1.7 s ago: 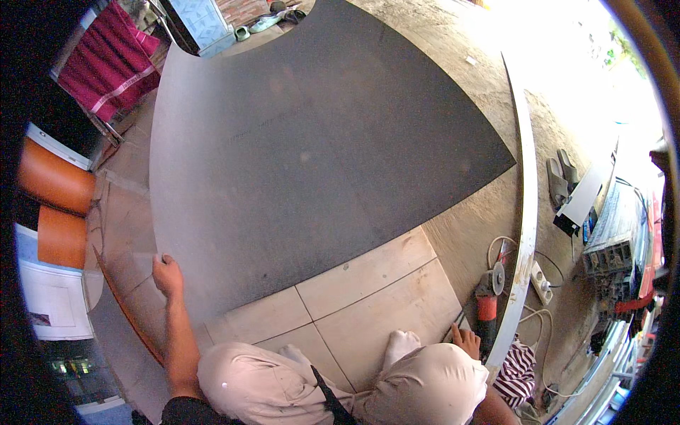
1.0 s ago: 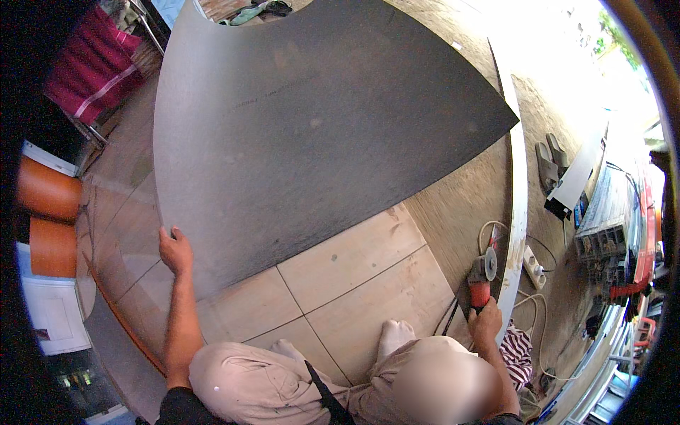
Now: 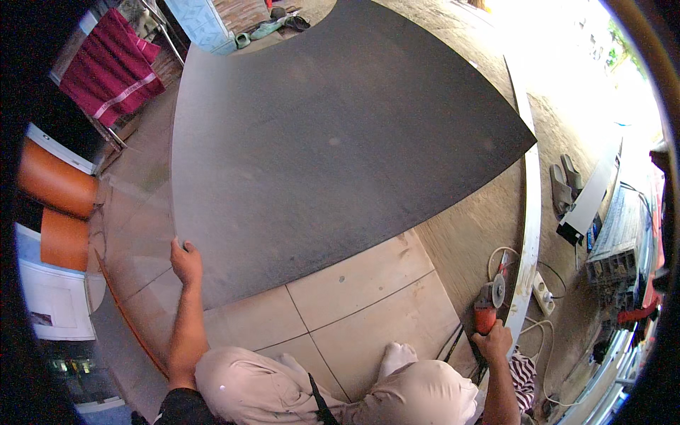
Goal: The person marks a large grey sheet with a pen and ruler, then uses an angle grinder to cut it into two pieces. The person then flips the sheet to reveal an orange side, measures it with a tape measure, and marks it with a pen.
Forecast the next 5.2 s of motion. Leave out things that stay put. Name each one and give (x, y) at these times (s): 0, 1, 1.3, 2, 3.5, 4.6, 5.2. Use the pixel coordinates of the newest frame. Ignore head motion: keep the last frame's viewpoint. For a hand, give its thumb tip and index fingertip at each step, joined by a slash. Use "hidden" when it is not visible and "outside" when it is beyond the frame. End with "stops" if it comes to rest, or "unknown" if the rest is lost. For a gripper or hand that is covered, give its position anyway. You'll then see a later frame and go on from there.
large grey sheet: (329, 149) (317, 178) (314, 185) (329, 166) (308, 183) (321, 178) (316, 186)
long white metal bar: (531, 218) (532, 226) (532, 233) (538, 235) (405, 312) stops
left hand: (186, 242)/(176, 237) (176, 295)/(169, 297) (176, 305)/(170, 307) (366, 175)/(339, 178) (336, 8)/(341, 25) (348, 313)/(350, 279) (319, 319)/(327, 305)
right hand: (477, 338)/(495, 328) (499, 334)/(518, 325) (497, 342)/(521, 331) (501, 367)/(533, 349) (417, 348)/(438, 325) (405, 337)/(428, 308) (402, 336)/(426, 310)

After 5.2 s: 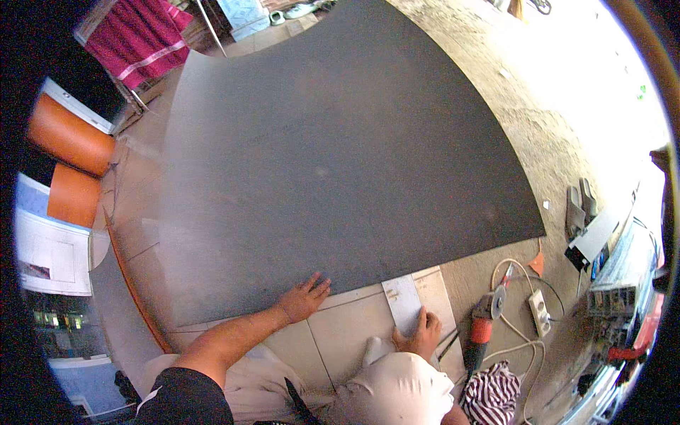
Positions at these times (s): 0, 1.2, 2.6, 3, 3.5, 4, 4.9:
large grey sheet: (335, 170) (330, 167) (325, 161) (325, 161) (325, 161) (325, 161) (343, 183)
red and black angle grinder: (481, 329) (484, 328) (448, 193) (401, 204) (380, 223) (395, 213) (436, 302)
left hand: (317, 302)/(328, 289) (336, 311)/(346, 297) (416, 218)/(449, 223) (385, 225)/(423, 237) (375, 241)/(402, 236) (405, 252)/(407, 256) (335, 236)/(306, 204)
right hand: (397, 331)/(425, 309) (469, 351)/(485, 339) (472, 177)/(445, 192) (411, 199)/(404, 203) (385, 212)/(389, 228) (381, 235)/(400, 233) (427, 323)/(449, 301)

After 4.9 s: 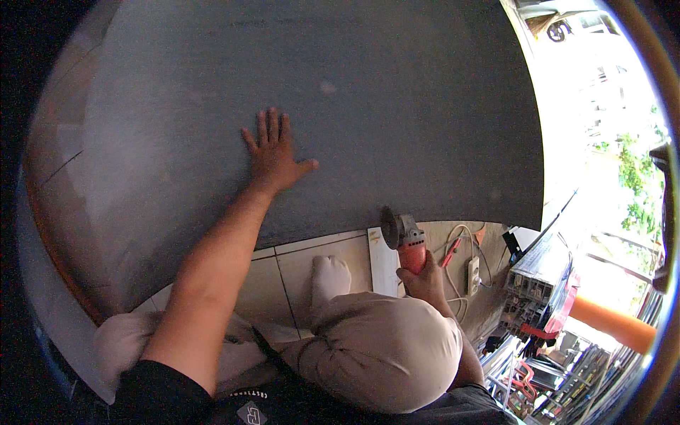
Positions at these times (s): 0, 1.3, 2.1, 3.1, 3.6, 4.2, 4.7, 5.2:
red and black angle grinder: (412, 254) (409, 254) (410, 247) (410, 237) (410, 229) (409, 221) (410, 207) (410, 201)
right hand: (400, 273)/(418, 253) (398, 271)/(417, 252) (400, 264)/(418, 248) (399, 253)/(418, 238) (398, 246)/(415, 231) (400, 237)/(415, 225) (398, 224)/(414, 210) (400, 218)/(415, 205)

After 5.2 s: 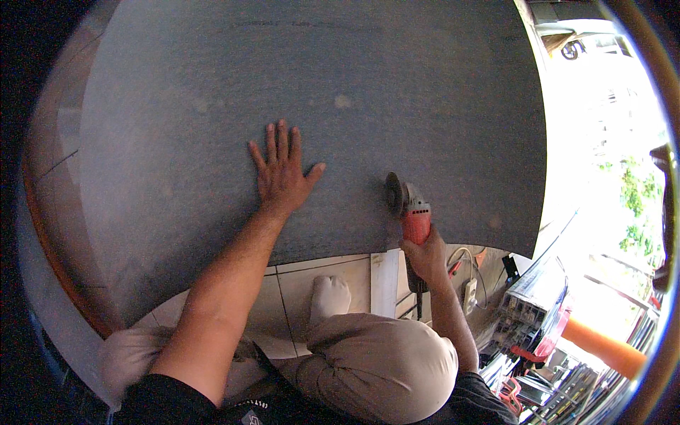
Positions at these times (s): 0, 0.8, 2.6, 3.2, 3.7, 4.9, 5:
large grey sheet: (325, 108) (324, 104) (322, 79) (320, 75) hidden (314, 58) (315, 57)
red and black angle grinder: (415, 225) (415, 211) (413, 179) (413, 174) (414, 161) (414, 132) (414, 129)
left hand: (319, 165)/(293, 129) (319, 158)/(293, 126) (291, 86)/(260, 32) (292, 91)/(259, 38) unknown
right hand: (404, 242)/(420, 229) (405, 228)/(420, 215) (403, 196)/(420, 185) (403, 188)/(421, 178) (404, 175)/(421, 167) (403, 142)/(420, 139) (404, 140)/(420, 138)

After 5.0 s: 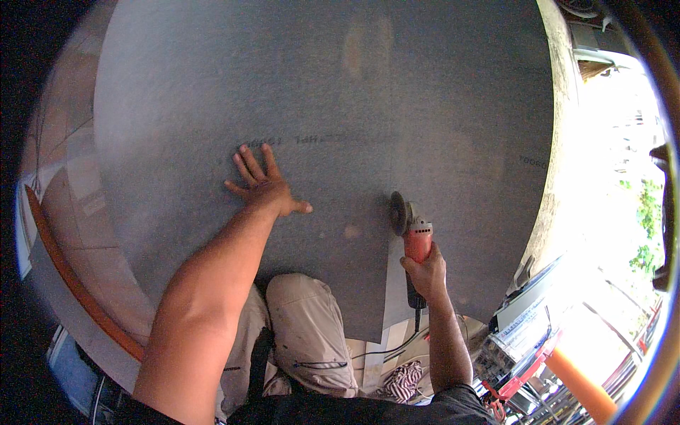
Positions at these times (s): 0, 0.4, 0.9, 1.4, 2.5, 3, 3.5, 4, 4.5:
large grey sheet: (327, 165) (327, 158) (326, 149) (326, 141) hidden (324, 118) (323, 114) (323, 110) (323, 107)
red and black angle grinder: (418, 243) (418, 235) (419, 223) (419, 213) (421, 182) (422, 179) (423, 163) (421, 155) (423, 140)
right hand: (405, 260)/(423, 248) (406, 252)/(423, 240) (409, 239)/(426, 230) (410, 231)/(426, 221) (411, 198)/(429, 188) (411, 194)/(429, 186) (414, 183)/(431, 174) (411, 171)/(429, 164) (412, 156)/(429, 151)

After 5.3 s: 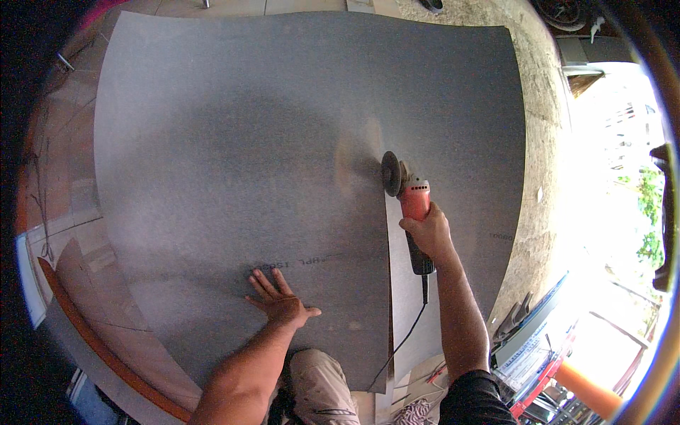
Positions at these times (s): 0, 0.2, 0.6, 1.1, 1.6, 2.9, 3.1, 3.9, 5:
large grey sheet: (314, 223) (313, 225) (311, 228) (343, 299) (443, 393) stops
red and black angle grinder: (414, 202) (414, 201) (442, 262) (531, 342) (504, 405) outside outside outside outside
right hand: (404, 223)/(422, 212) (404, 221)/(420, 209) (430, 275)/(436, 267) (520, 354)/(528, 344) (494, 409)/(498, 404) (390, 402)/(382, 393) (364, 395)/(359, 400) (336, 343)/(332, 342) (381, 404)/(378, 400)

